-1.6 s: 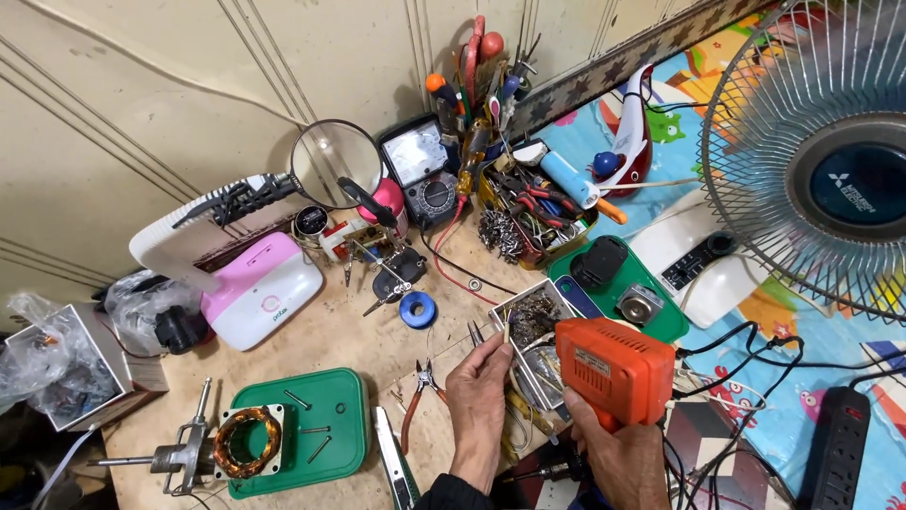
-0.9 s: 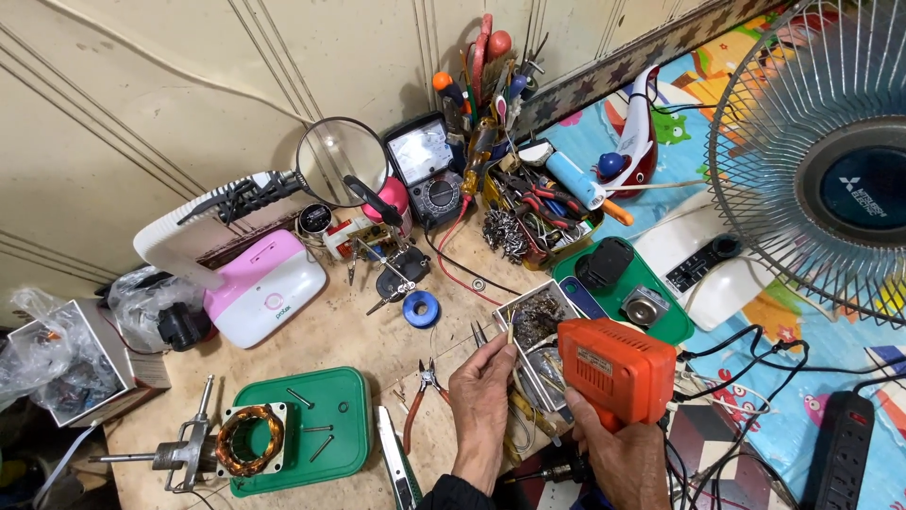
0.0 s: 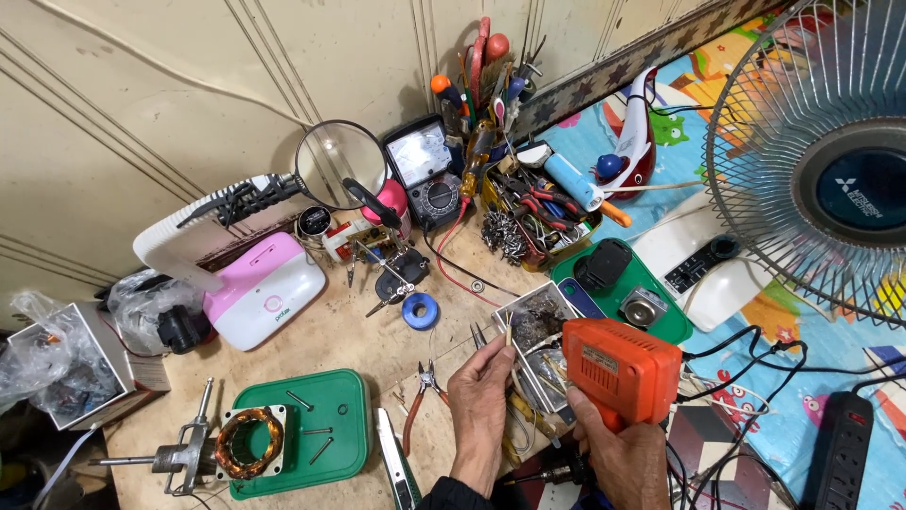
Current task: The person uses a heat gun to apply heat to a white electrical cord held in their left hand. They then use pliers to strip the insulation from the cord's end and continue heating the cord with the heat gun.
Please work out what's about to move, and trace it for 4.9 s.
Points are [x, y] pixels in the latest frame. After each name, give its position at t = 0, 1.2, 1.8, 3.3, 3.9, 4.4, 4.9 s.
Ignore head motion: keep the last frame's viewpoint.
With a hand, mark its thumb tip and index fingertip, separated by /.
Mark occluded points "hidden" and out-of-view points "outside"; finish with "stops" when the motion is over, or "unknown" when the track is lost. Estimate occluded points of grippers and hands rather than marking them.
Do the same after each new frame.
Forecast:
orange soldering (heat) gun: [620, 368] [652, 442] [560, 446] [579, 442] [581, 437] [582, 439] [601, 444]
short white electrical cord: [514, 380] outside outside [466, 505] [463, 484] [455, 458] [445, 463]
left hand: [511, 351]/[505, 336] outside/[289, 477] outside [456, 428]/[447, 442] [458, 400]/[453, 404] [459, 401]/[434, 400] [427, 381]/[428, 385]
right hand: [575, 392]/[580, 390] [601, 474]/[600, 459] [529, 487]/[535, 506] [543, 475]/[543, 506] [545, 469]/[544, 482] [545, 471]/[543, 485] [555, 472]/[551, 485]

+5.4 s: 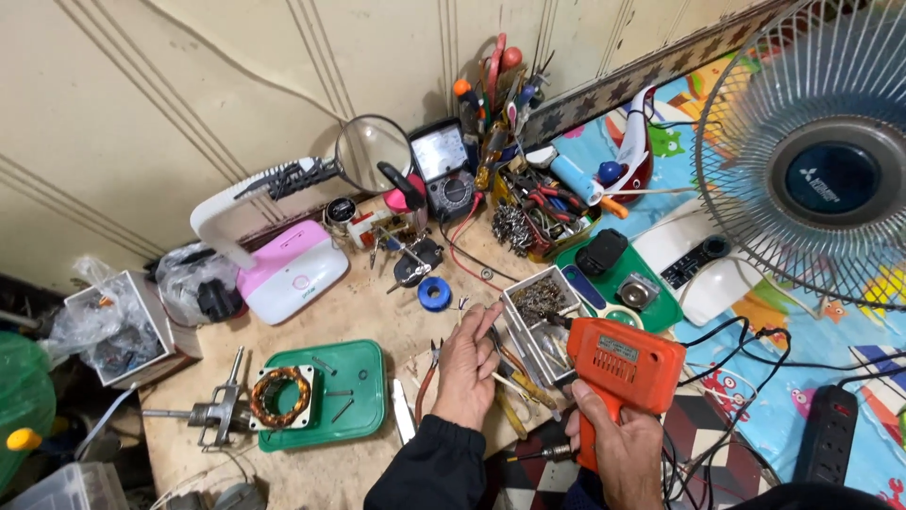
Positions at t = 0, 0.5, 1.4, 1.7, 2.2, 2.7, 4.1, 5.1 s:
orange soldering (heat) gun: [624, 366] [620, 347] [626, 353] [626, 353] [627, 353] [626, 354] [669, 311] [640, 331]
short white electrical cord: [500, 380] [508, 364] [506, 365] [505, 363] [506, 362] [507, 364] [522, 299] [519, 297]
left hand: [480, 310]/[482, 308] [491, 297]/[492, 299] [483, 297]/[487, 298] [483, 295]/[486, 297] [483, 295]/[486, 296] [485, 296]/[489, 297] [522, 309]/[521, 293] [518, 301]/[526, 292]
right hand: [579, 381]/[568, 393] [578, 365]/[568, 390] [583, 368]/[568, 389] [582, 370]/[567, 389] [584, 369]/[571, 393] [583, 369]/[568, 392] [624, 334]/[615, 331] [602, 352]/[592, 371]

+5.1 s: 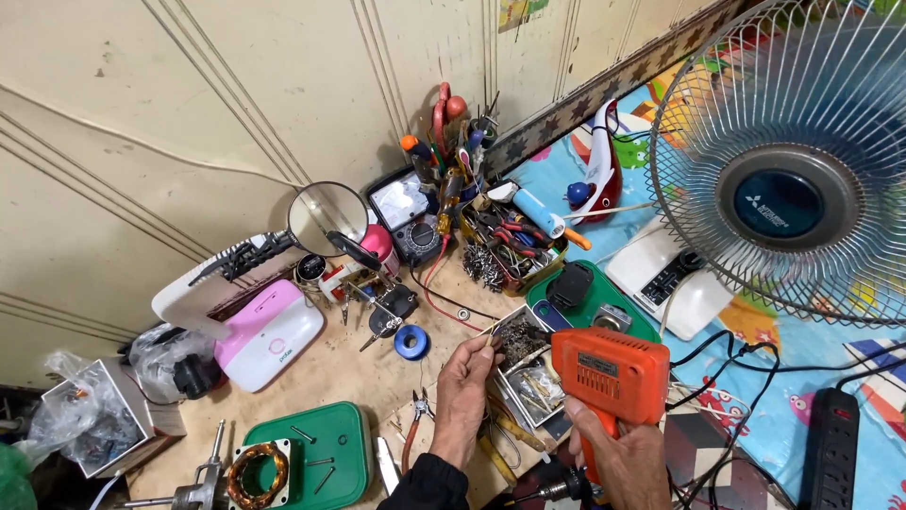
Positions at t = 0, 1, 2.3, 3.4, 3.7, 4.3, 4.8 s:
orange soldering (heat) gun: [609, 374] [604, 371] [610, 369] [591, 364] [590, 364] [595, 365] [598, 362]
short white electrical cord: [488, 346] [490, 345] [483, 376] stops
right hand: [572, 400]/[566, 419] [564, 398]/[562, 395] [569, 391]/[569, 385] [552, 392]/[549, 403] [553, 392]/[550, 400] [556, 390]/[551, 391] [563, 386]/[561, 417]

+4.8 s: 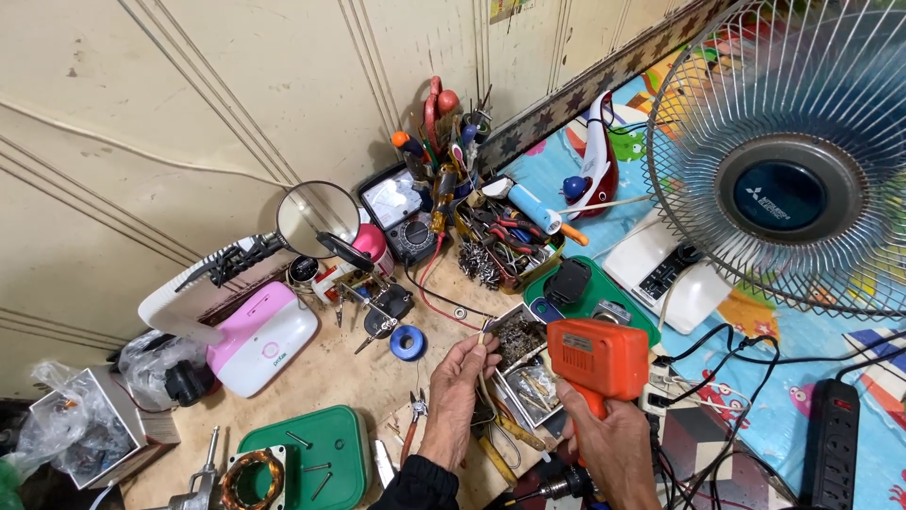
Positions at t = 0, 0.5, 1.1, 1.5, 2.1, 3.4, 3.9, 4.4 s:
orange soldering (heat) gun: [597, 360] [591, 351] [718, 377] [671, 381] [641, 383] stops
short white electrical cord: [481, 380] [475, 391] [425, 374] [426, 361] [428, 362] [426, 366] stops
left hand: [480, 348]/[487, 334] [474, 364]/[483, 346] [477, 394]/[487, 378] [462, 381]/[483, 364] [469, 382]/[487, 367] [468, 383]/[487, 369] [469, 384]/[485, 370] [474, 390]/[487, 370]
right hand: [562, 385]/[560, 416] [559, 385]/[560, 424] [675, 441]/[671, 408] [634, 443]/[625, 427] [614, 448]/[616, 408] [615, 444]/[615, 422] [616, 449]/[613, 422] [616, 442]/[611, 442]

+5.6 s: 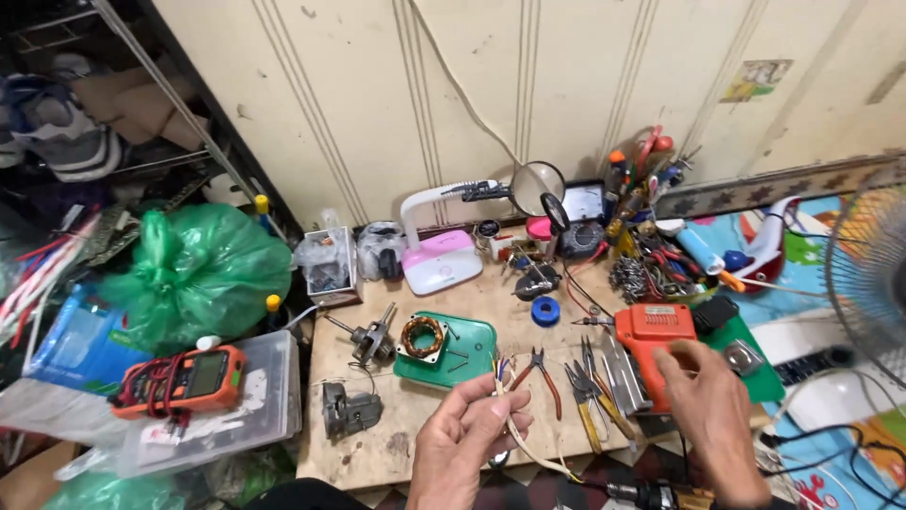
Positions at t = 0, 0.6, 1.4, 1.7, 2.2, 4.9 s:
short white electrical cord: [518, 439] [467, 458] [448, 416] [451, 413] [437, 414] [434, 479]
left hand: [503, 399]/[500, 380] [423, 432]/[447, 407] [387, 374]/[402, 364] [449, 391]/[471, 381] [444, 397]/[460, 381] [398, 389]/[412, 371]
right hand: [660, 353]/[664, 354] [504, 488]/[488, 482] [539, 412]/[513, 432] [516, 444]/[508, 429] [509, 450]/[500, 437] [483, 505]/[474, 493]

